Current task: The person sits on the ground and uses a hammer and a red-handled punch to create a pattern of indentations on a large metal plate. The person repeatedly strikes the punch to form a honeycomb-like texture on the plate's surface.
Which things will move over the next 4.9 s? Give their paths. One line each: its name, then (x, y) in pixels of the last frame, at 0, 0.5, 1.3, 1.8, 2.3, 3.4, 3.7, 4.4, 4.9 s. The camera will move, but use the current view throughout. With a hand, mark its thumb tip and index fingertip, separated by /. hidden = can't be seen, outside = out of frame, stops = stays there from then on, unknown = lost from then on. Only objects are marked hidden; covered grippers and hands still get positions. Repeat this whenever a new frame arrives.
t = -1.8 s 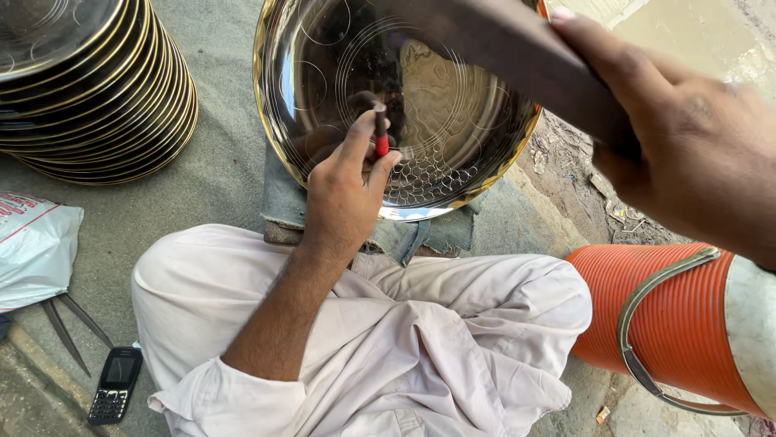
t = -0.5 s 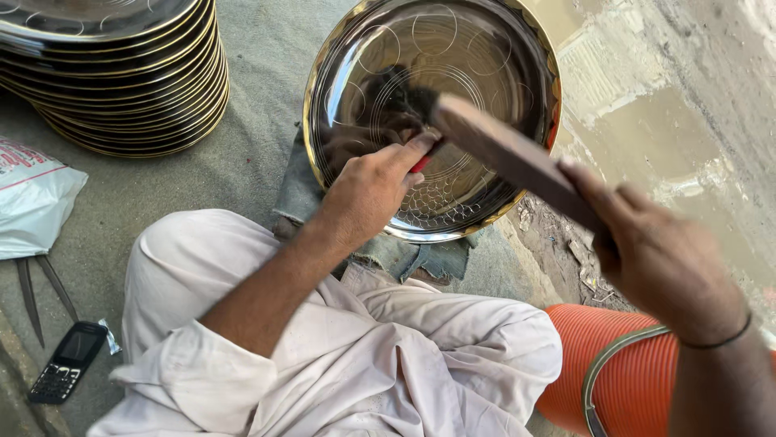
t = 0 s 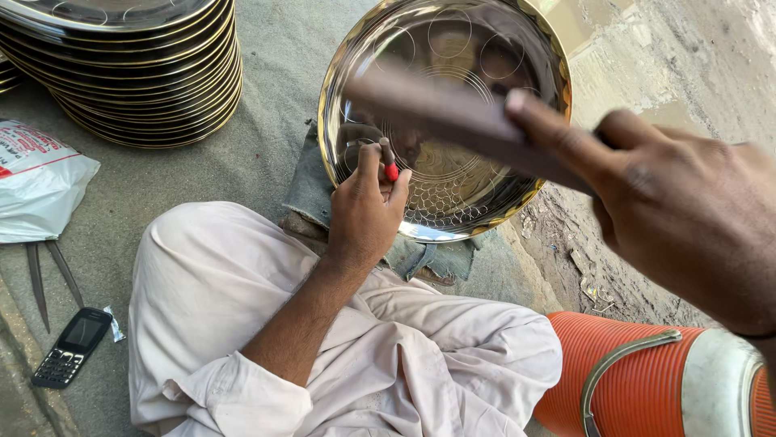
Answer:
dark wooden mallet stick: (533, 148) (534, 129) (607, 172) (534, 172) (540, 200) (512, 293) (565, 252) (537, 172) (546, 243)
red-handled metal punch: (390, 169) (392, 160) (436, 159) (387, 171) (355, 139) (468, 197) (460, 174) (424, 145) (476, 180)
left hand: (409, 173)/(389, 155) (412, 168)/(393, 141) (435, 174)/(454, 134) (406, 173)/(384, 159) (379, 156)/(349, 90) (456, 193)/(498, 190) (454, 183)/(482, 160) (432, 168)/(437, 120) (467, 194)/(502, 159)
right hand: (590, 181)/(538, 115) (598, 178)/(552, 95) (590, 240)/(606, 165) (572, 187)/(511, 111) (485, 233)/(520, 223) (481, 326)/(510, 315) (511, 296)/(551, 257) (500, 214)/(552, 175) (501, 277)/(527, 258)

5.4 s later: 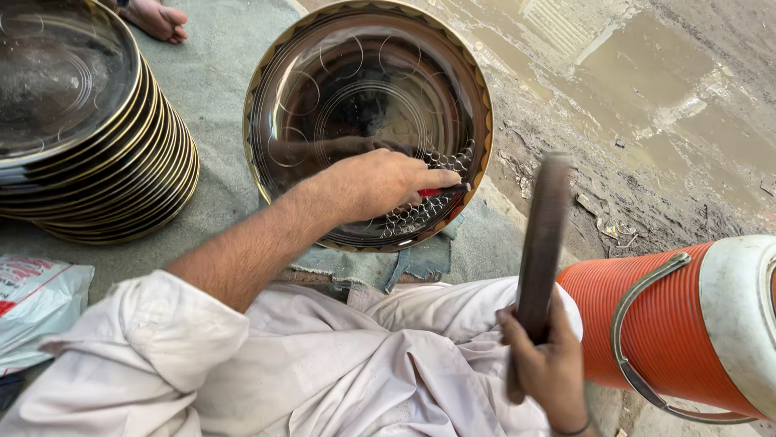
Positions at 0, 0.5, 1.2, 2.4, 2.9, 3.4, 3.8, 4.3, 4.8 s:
dark wooden mallet stick: (536, 277) (500, 320) (516, 151) (516, 325) (542, 247) (494, 128) (515, 147) (553, 271) (542, 251)
red-handled metal punch: (433, 192) (434, 215) (385, 163) (439, 212) (426, 183) (369, 175) (400, 175) (436, 196) (421, 191)
left hand: (419, 202)/(458, 177) (410, 205)/(455, 207) (396, 178)/(388, 142) (422, 206)/(461, 204) (416, 199)/(437, 165) (385, 184)/(367, 155) (405, 193)/(400, 149) (424, 212)/(450, 181) (417, 208)/(432, 173)
right hand: (500, 321)/(526, 282) (473, 354)/(510, 305) (547, 210)/(520, 125) (503, 358)/(548, 306) (543, 292)/(571, 228) (551, 181)/(497, 107) (565, 187)/(521, 122) (548, 324)/(570, 250) (546, 303)/(558, 229)

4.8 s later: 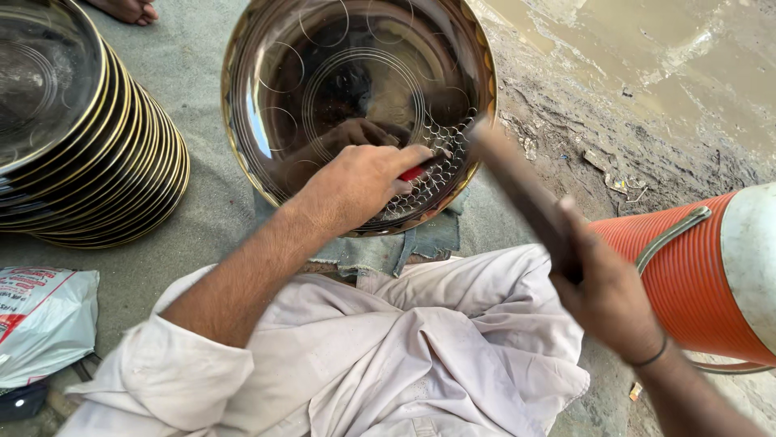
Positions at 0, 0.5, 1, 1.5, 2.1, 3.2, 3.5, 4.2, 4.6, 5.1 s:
dark wooden mallet stick: (546, 225) (486, 122) (515, 119) (547, 235) (555, 240) (537, 147) (580, 222) (529, 311) (524, 290) (502, 150)
red-handled metal punch: (415, 171) (360, 166) (396, 163) (426, 180) (423, 186) (406, 170) (426, 189) (423, 197) (421, 204) (384, 170)
left hand: (411, 190)/(425, 151) (380, 176)/(360, 156) (405, 179)/(395, 129) (422, 196)/(442, 153) (413, 202)/(438, 171) (408, 194)/(417, 139) (420, 208)/(450, 166) (417, 215)/(445, 174) (410, 230)/(447, 196) (389, 194)/(381, 148)
right hand: (552, 278)/(562, 201) (545, 153)/(480, 83) (569, 171)/(523, 88) (554, 291)/(566, 211) (533, 297)/(566, 232) (568, 198)/(550, 104) (542, 289)/(581, 219) (512, 354)/(550, 302) (516, 332)/(550, 273) (541, 193)/(510, 119)

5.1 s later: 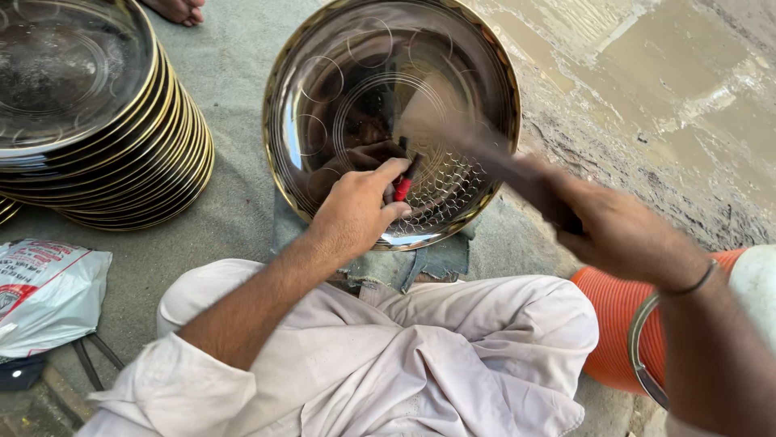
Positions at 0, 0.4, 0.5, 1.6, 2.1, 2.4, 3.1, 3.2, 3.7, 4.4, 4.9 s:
dark wooden mallet stick: (521, 180) (497, 142) (491, 135) (479, 153) (643, 280) (568, 228) (505, 228) (501, 237) (499, 234) (511, 204) (478, 282)
red-handled metal punch: (404, 187) (371, 188) (375, 186) (409, 198) (395, 148) (421, 179) (413, 179) (409, 182) (382, 176) (391, 188) (389, 206)
left hand: (406, 211)/(402, 165) (391, 207)/(366, 183) (396, 208)/(374, 176) (412, 213)/(405, 177) (403, 175)/(399, 131) (415, 193)/(438, 164) (406, 198)/(426, 164) (406, 199)/(425, 164) (386, 198)/(390, 145) (386, 211)/(401, 165) (380, 227)/(409, 191)
right hand: (556, 226)/(533, 151) (544, 169)/(480, 105) (547, 174)/(495, 98) (456, 214)/(498, 149) (503, 263)/(570, 222) (483, 287)/(509, 247) (477, 277)/(505, 240) (476, 283)/(504, 242) (486, 278)/(508, 233) (481, 264)/(497, 220) (468, 320)/(484, 287)

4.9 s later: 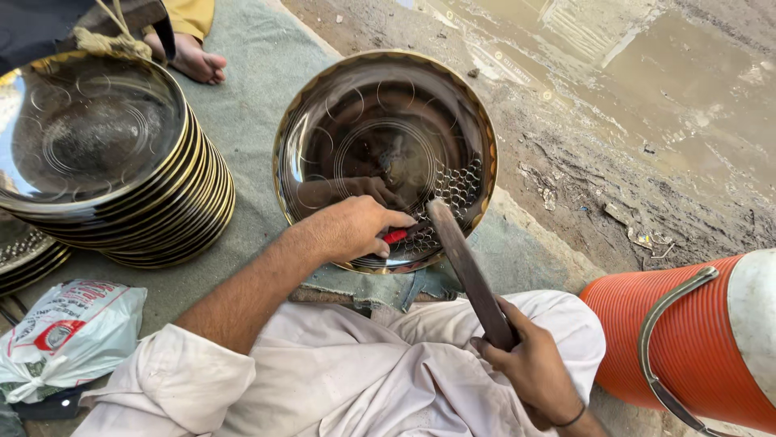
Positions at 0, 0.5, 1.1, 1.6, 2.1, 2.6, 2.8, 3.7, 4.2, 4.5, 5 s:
dark wooden mallet stick: (485, 303) (502, 273) (508, 218) (487, 333) (507, 222) (479, 165) (485, 171) (550, 245) (498, 197) (550, 198) (542, 253)
red-handled metal punch: (396, 235) (370, 216) (403, 211) (417, 242) (385, 208) (360, 217) (369, 216) (395, 212) (367, 212) (398, 210) (393, 204)
left hand: (388, 255)/(414, 221) (386, 227)/(367, 188) (404, 230)/(408, 191) (402, 241)/(427, 226) (393, 225)/(382, 190) (376, 224)/(354, 200) (383, 227)/(361, 194) (398, 230)/(399, 188) (382, 223)/(363, 186) (399, 231)/(402, 190) (398, 223)/(390, 184)
right hand: (476, 340)/(491, 309) (497, 316)/(510, 252) (528, 259)/(510, 185) (483, 376)/(506, 313) (523, 261)/(517, 190) (498, 180)/(437, 143) (507, 190)/(453, 145) (530, 290)/(553, 224) (522, 217)/(479, 146) (536, 254)/(544, 171) (533, 299)/(546, 230)

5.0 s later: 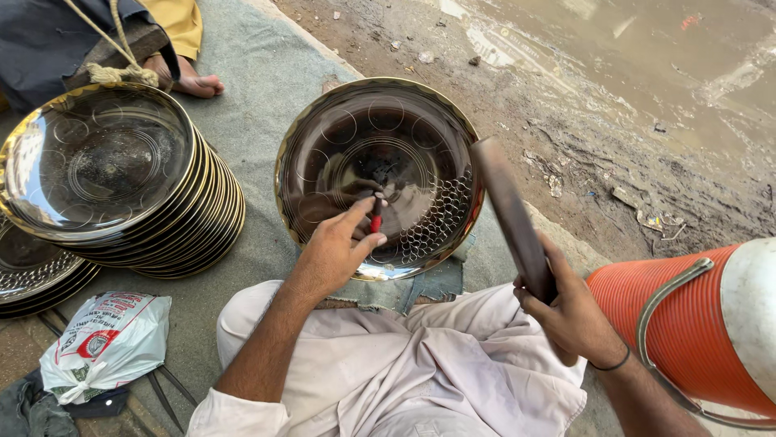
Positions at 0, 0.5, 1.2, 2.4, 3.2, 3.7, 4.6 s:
dark wooden mallet stick: (525, 252) (508, 219) (462, 154) (533, 301) (500, 158) (454, 158) (489, 160)
red-handled metal punch: (376, 221) (389, 230) (359, 229) (381, 224) (363, 237) (382, 224) (383, 227)
left hand: (382, 240)/(373, 201) (391, 245)/(389, 206) (373, 239)/(351, 212) (390, 241)/(379, 203) (383, 240)/(357, 224) (396, 237)/(380, 211) (396, 239)/(374, 206)
right hand: (520, 298)/(528, 230) (527, 262)/(501, 196) (467, 173)/(407, 122) (504, 325)/(523, 279) (432, 184)/(373, 159) (466, 179)/(408, 138) (462, 232)/(469, 156)

